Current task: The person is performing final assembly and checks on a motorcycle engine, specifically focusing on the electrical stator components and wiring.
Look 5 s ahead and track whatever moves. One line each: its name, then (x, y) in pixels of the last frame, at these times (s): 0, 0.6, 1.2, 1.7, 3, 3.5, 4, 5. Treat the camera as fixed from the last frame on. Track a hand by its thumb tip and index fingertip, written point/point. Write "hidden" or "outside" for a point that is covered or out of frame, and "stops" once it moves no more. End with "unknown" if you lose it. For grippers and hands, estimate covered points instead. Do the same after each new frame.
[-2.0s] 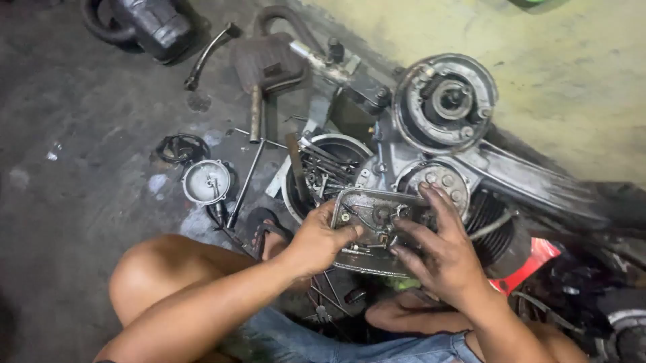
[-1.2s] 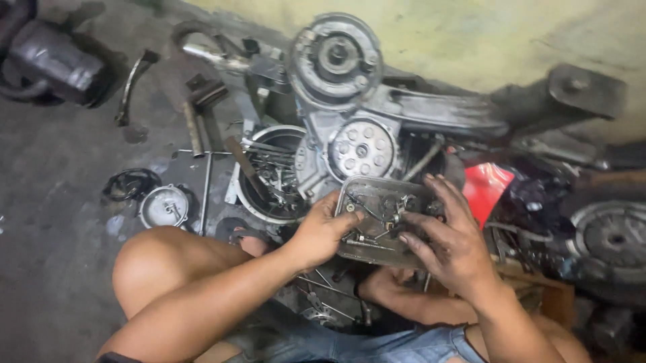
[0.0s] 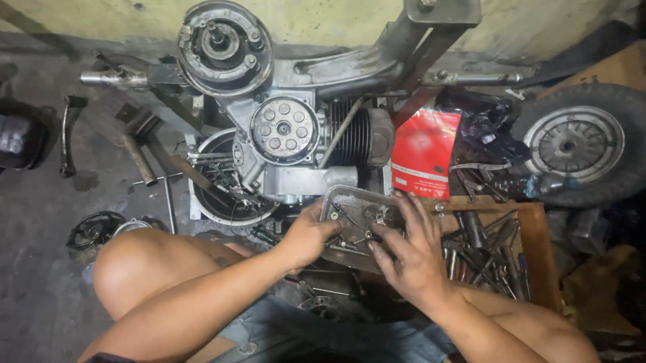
rectangular metal tray of bolts and small parts: (363, 228) (355, 234) (344, 236) (339, 235) (336, 235) (336, 235) (328, 234) (286, 227)
left hand: (339, 226)/(349, 209) (328, 231)/(343, 210) (320, 240)/(333, 219) (314, 241)/(326, 218) (311, 242)/(321, 217) (313, 242)/(321, 213) (302, 241)/(315, 219) (261, 240)/(271, 217)
right hand: (371, 247)/(374, 225) (362, 262)/(364, 234) (351, 259)/(353, 234) (345, 257)/(346, 233) (342, 257)/(342, 231) (341, 257)/(341, 231) (333, 256)/(334, 230) (290, 247)/(287, 221)

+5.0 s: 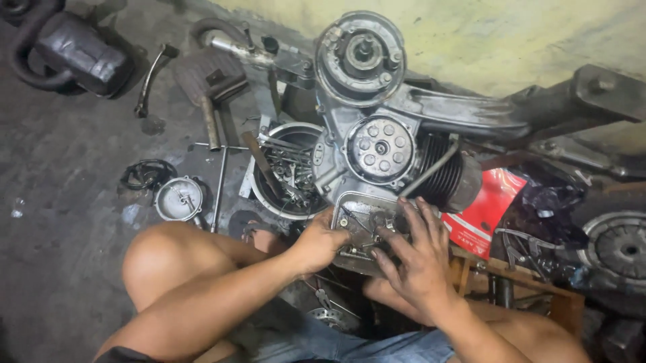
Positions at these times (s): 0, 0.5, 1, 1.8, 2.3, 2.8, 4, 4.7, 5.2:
rectangular metal tray of bolts and small parts: (373, 233) (346, 218) (330, 210) (306, 195) (301, 183) (288, 148) (289, 144) (289, 144) (291, 151)
left hand: (343, 237)/(355, 218) (320, 227)/(334, 203) (313, 220)/(317, 202) (293, 204)/(296, 189) (286, 198)/(286, 181) (259, 152)/(262, 148) (249, 146)/(264, 145) (253, 147)/(263, 146) (270, 165)/(272, 152)
right hand: (374, 254)/(380, 228) (351, 238)/(353, 213) (338, 228)/(336, 201) (315, 203)/(312, 186) (308, 187)/(303, 154) (290, 125)/(300, 78) (284, 115)/(295, 62) (292, 129)/(297, 83) (306, 153)/(303, 103)

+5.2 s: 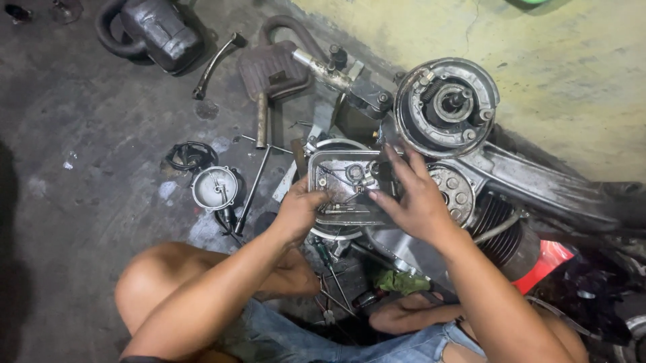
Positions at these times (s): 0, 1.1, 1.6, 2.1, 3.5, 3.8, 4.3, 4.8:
rectangular metal tray of bolts and small parts: (355, 188) (380, 217) (368, 219) (358, 228) (350, 262) stops
left hand: (329, 196)/(333, 181) (359, 220)/(362, 204) (339, 209)/(346, 197) (320, 212)/(335, 202) (311, 240)/(318, 238) (311, 244)/(321, 240) (312, 247)/(318, 243) (310, 249)/(314, 243)
right hand: (371, 195)/(383, 145) (397, 234)/(401, 203) (381, 252)/(384, 228) (361, 285)/(378, 234) (353, 323)/(361, 279) (355, 322)/(362, 281) (355, 323)/(361, 285) (352, 322)/(358, 285)

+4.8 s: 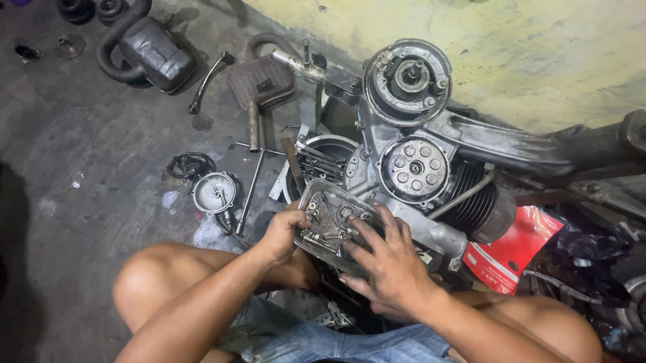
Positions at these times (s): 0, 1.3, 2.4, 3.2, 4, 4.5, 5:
rectangular metal tray of bolts and small parts: (338, 229) (335, 230) (340, 234) (346, 267) (355, 257) (374, 266) (374, 266)
left hand: (303, 223)/(307, 216) (301, 225)/(304, 225) (326, 223)/(317, 197) (327, 251)/(324, 252) (345, 231)/(343, 233) (344, 205)/(355, 203) (345, 199)/(356, 205)
right hand: (344, 276)/(346, 243) (341, 278)/(344, 248) (342, 277)/(345, 238) (364, 306)/(364, 274) (365, 282)/(365, 266) (384, 262)/(396, 263) (387, 229)/(408, 205)

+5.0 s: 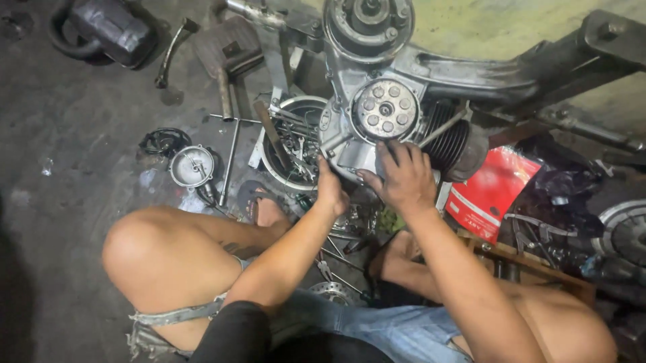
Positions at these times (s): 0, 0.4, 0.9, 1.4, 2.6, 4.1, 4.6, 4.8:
left hand: (318, 148)/(332, 156) (317, 147)/(334, 157) (317, 158)/(337, 158) (315, 159)/(338, 160) (316, 163)/(337, 163) (318, 164)/(340, 163) (314, 163)/(340, 168) (314, 168)/(345, 165)
right hand: (360, 170)/(379, 143) (360, 172)/(380, 145) (558, 18)/(583, 8) (580, 10)/(589, 16) (582, 18)/(590, 18) (580, 31)/(587, 35) (575, 14)/(587, 14) (567, 14)/(574, 14)

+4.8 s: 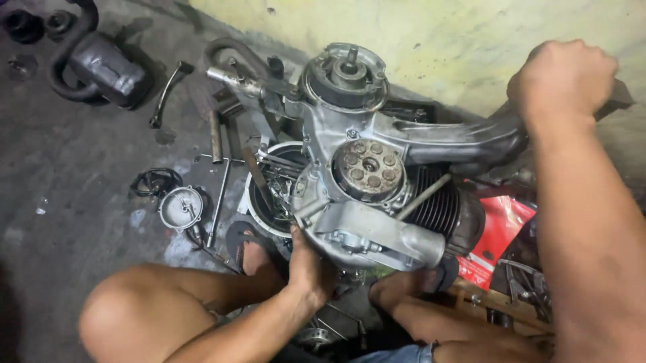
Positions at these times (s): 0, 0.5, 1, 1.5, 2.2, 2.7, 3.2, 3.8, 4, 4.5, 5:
silver scooter engine with mounting bracket: (368, 168) (373, 164) (377, 168) (376, 156) (375, 153) (374, 155) (373, 154) (371, 150) (371, 153) (372, 160) (364, 180)
left hand: (291, 227)/(325, 220) (292, 225)/(324, 218) (300, 221)/(331, 215) (298, 233)/(321, 230) (285, 232)/(307, 228) (287, 231)/(308, 228) (290, 225)/(311, 222) (302, 214)/(322, 210) (318, 217)/(344, 211) (313, 237)/(345, 228) (286, 250)/(326, 235)
right hand: (542, 79)/(550, 78) (534, 48)/(558, 43) (359, 223)/(380, 207) (330, 230)/(360, 190) (329, 221)/(366, 185) (326, 225)/(368, 190) (331, 221)/(369, 188) (332, 219)/(369, 185) (332, 220)/(369, 185) (427, 158)/(450, 168) (544, 62)/(561, 70)

